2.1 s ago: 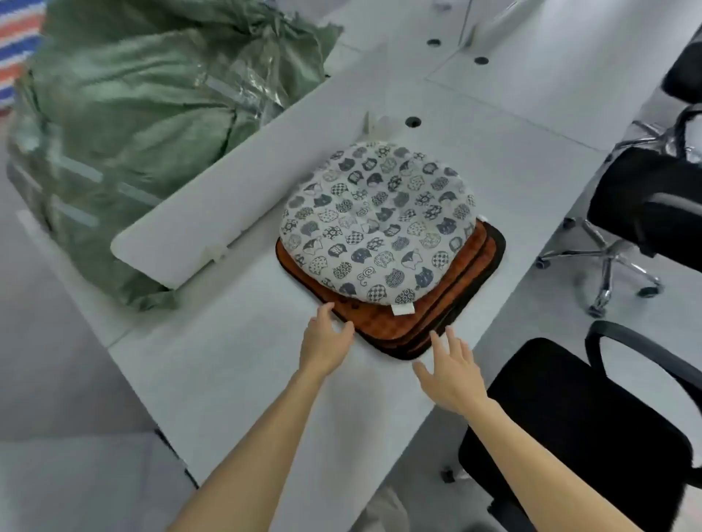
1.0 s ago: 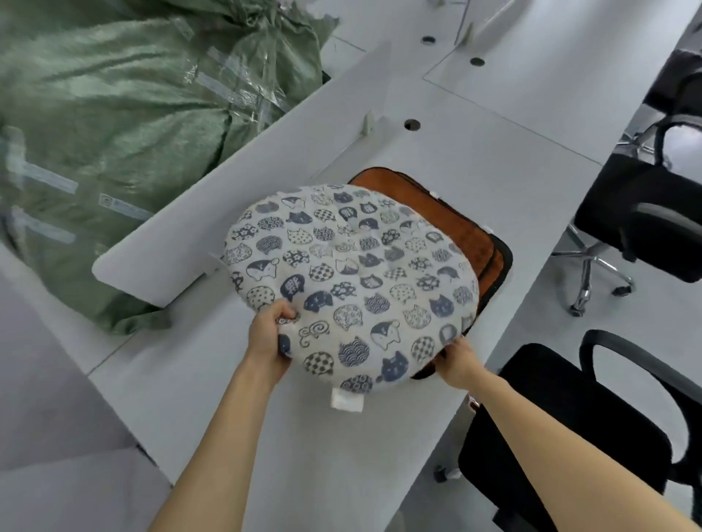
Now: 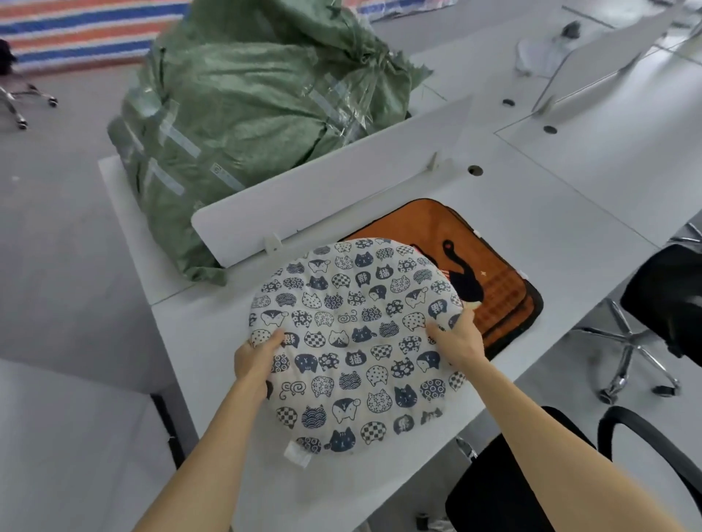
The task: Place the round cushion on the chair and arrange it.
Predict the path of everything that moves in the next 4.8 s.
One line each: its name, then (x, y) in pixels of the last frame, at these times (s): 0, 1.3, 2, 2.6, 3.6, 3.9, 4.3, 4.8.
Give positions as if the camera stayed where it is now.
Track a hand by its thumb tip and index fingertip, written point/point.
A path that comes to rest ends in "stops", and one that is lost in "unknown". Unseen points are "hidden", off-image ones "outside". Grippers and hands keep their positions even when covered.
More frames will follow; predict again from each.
round white cat-patterned cushion: (354, 343) outside outside outside outside outside outside outside
left hand: (288, 330)/(276, 341) outside outside outside outside outside outside (565, 501)/(545, 488)
right hand: (427, 319)/(458, 312) outside outside outside (625, 498)/(623, 468) (609, 511)/(600, 472) (604, 508)/(594, 470) (570, 466)/(556, 449)

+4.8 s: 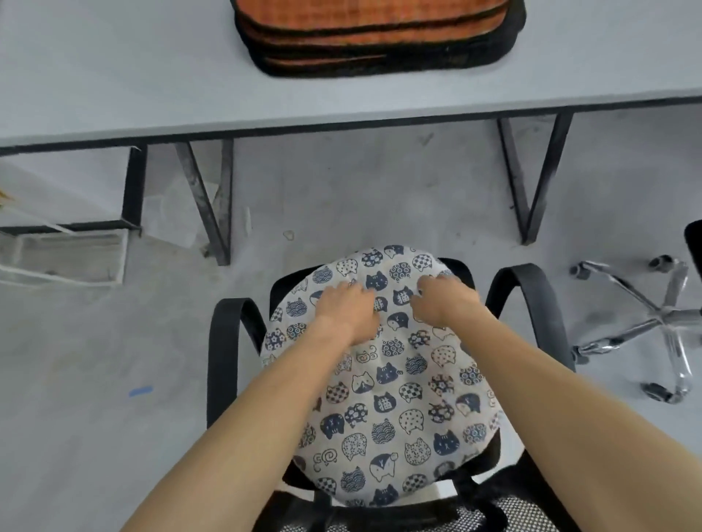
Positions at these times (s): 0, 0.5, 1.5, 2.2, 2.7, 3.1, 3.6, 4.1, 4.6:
round white cat-patterned cushion: (382, 371) (380, 362) (381, 357) (380, 357) (386, 362) (381, 366) (380, 365) (381, 365) (385, 322)
left hand: (375, 308)/(369, 295) (378, 289)/(376, 260) (368, 470)/(355, 387) (318, 407)/(290, 371) (299, 403)/(293, 348) (303, 410)/(287, 362) (301, 409)/(286, 357) (318, 389)/(285, 359) (380, 447)/(365, 419)
right hand: (417, 294)/(422, 284) (393, 281)/(397, 257) (382, 456)/(392, 381) (468, 372)/(476, 331) (472, 424)/(490, 369) (468, 416)/(487, 364) (471, 408)/(487, 361) (465, 405)/(482, 358) (488, 465)/(477, 434)

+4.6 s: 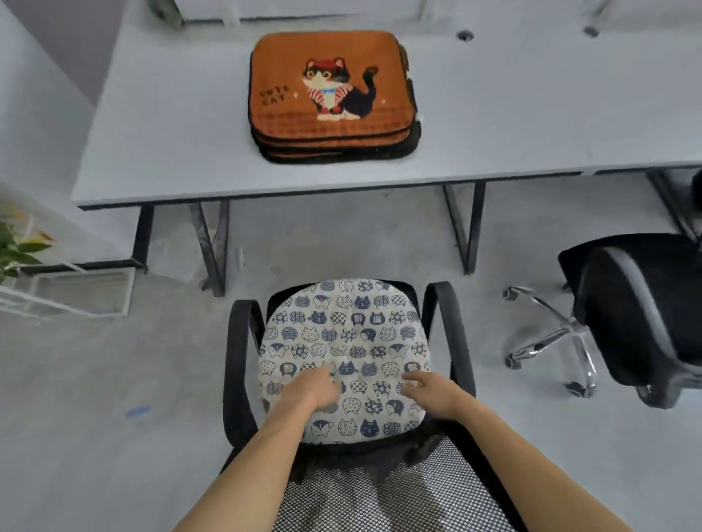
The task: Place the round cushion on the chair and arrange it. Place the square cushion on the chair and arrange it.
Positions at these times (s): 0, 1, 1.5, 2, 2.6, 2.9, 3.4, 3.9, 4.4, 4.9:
square orange cat cushion: (331, 86) (331, 86) (331, 86) (331, 86) (335, 77) (404, 51) (484, 142) (483, 170) (512, 176) outside
left hand: (340, 383)/(332, 374) (664, 165)/(629, 124) (482, 131)/(466, 117) (411, 131)/(389, 115) (397, 75)/(389, 74) (477, 29)/(477, 15) (564, 162)/(553, 164) (432, 143)/(406, 137) (463, 151)/(452, 161) outside
right hand: (402, 385)/(402, 376) outside (597, 131)/(576, 123) (501, 131)/(500, 114) (501, 136)/(501, 119) (513, 98)/(505, 123) (568, 150)/(561, 145) (574, 169)/(569, 163) (621, 168)/(611, 165) outside

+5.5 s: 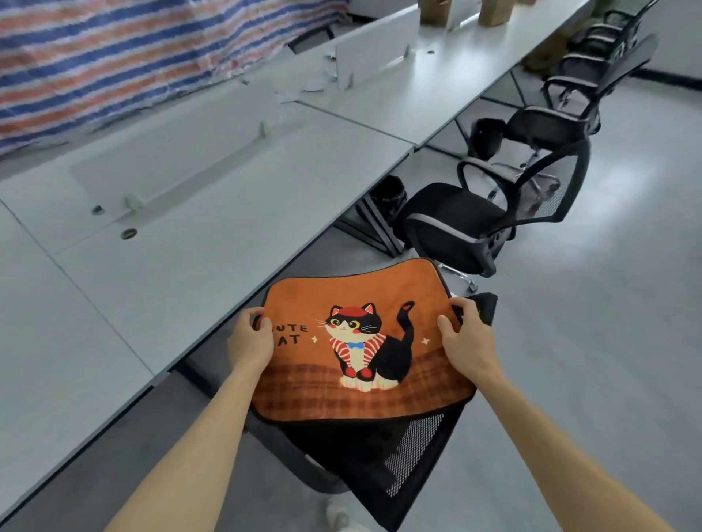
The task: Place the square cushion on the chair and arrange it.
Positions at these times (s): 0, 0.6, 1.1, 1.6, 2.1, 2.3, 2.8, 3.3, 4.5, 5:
square orange cat cushion: (360, 346) (350, 361) (341, 365) (340, 379) (343, 377) (342, 377) (343, 378) (342, 377) (344, 377) (339, 374)
left hand: (262, 317)/(263, 310) (269, 376)/(271, 374) (296, 407)/(293, 399) (322, 433)/(311, 426) (323, 430)/(312, 422) (322, 428)/(312, 421) (327, 397)/(311, 395) (326, 393)/(304, 389) (306, 358)/(282, 355) (370, 420)/(330, 396)
right hand: (442, 313)/(450, 298) (371, 300)/(368, 301) (367, 315)/(353, 311) (378, 342)/(367, 333) (382, 342)/(374, 335) (382, 343)/(374, 335) (360, 346)/(357, 336) (354, 348)/(348, 330) (320, 328)/(324, 306) (384, 387)/(373, 343)

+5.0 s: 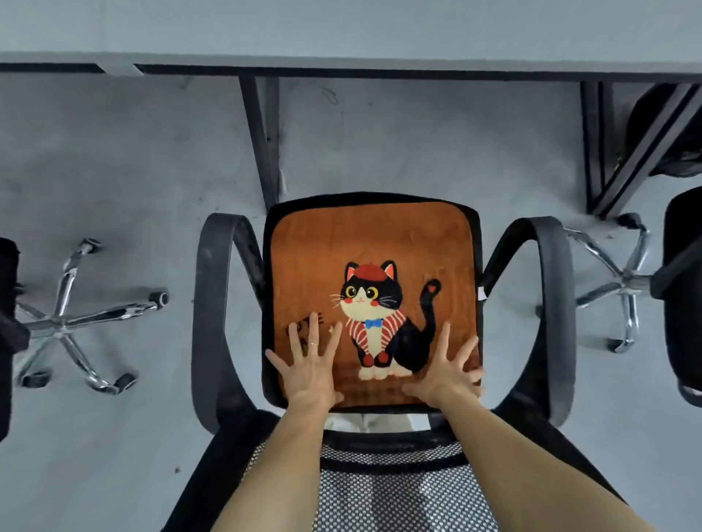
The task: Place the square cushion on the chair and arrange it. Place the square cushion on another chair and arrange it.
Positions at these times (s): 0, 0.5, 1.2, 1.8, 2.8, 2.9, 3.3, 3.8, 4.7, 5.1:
square orange cat cushion: (374, 305) (373, 308) (377, 316) (379, 309) (380, 307) (380, 307) (380, 308) (225, 199) stops
left hand: (347, 394)/(335, 320) (326, 415)/(332, 333) (278, 339)/(271, 322) (272, 309)/(269, 302) (276, 312)/(268, 300) (275, 312)/(267, 300) (282, 323)/(275, 300) (312, 347)/(308, 325) unknown
right hand: (401, 383)/(452, 325) (430, 384)/(457, 317) (479, 336)/(486, 336) (470, 349)/(487, 343) (471, 347)/(484, 342) (472, 346)/(485, 342) (470, 348)/(479, 339) (435, 366)/(439, 345) unknown

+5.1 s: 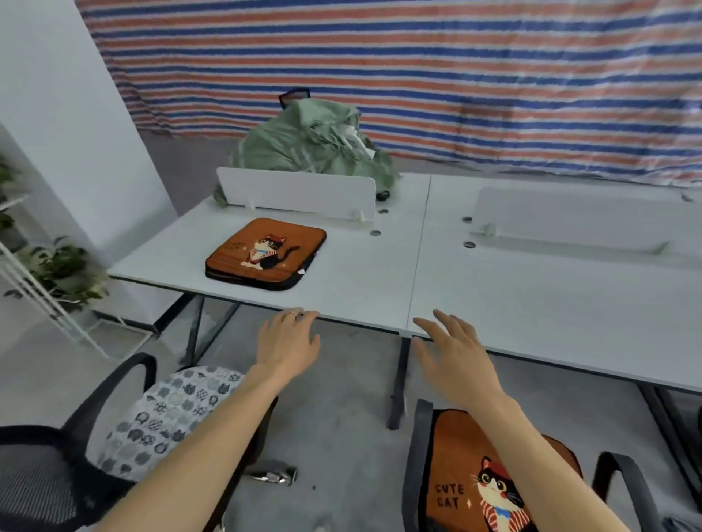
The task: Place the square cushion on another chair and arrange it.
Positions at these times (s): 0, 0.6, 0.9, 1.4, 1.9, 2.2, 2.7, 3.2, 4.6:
square orange cat cushion: (267, 251) (267, 251) (267, 251) (264, 250) (274, 241) (295, 285) (313, 316) (351, 330) outside
left hand: (317, 331)/(315, 308) (274, 281)/(275, 272) (280, 282)/(277, 274) (276, 273)/(277, 274) (283, 233)/(286, 233) (303, 285)/(308, 290) (262, 291)/(250, 291) (301, 284)/(301, 283) outside
right hand: (417, 338)/(416, 315) (329, 293)/(336, 287) (327, 295)/(337, 285) (326, 296)/(337, 286) (325, 244)/(324, 268) (324, 294)/(327, 294) (340, 326)/(344, 324) (406, 341)/(421, 347) unknown

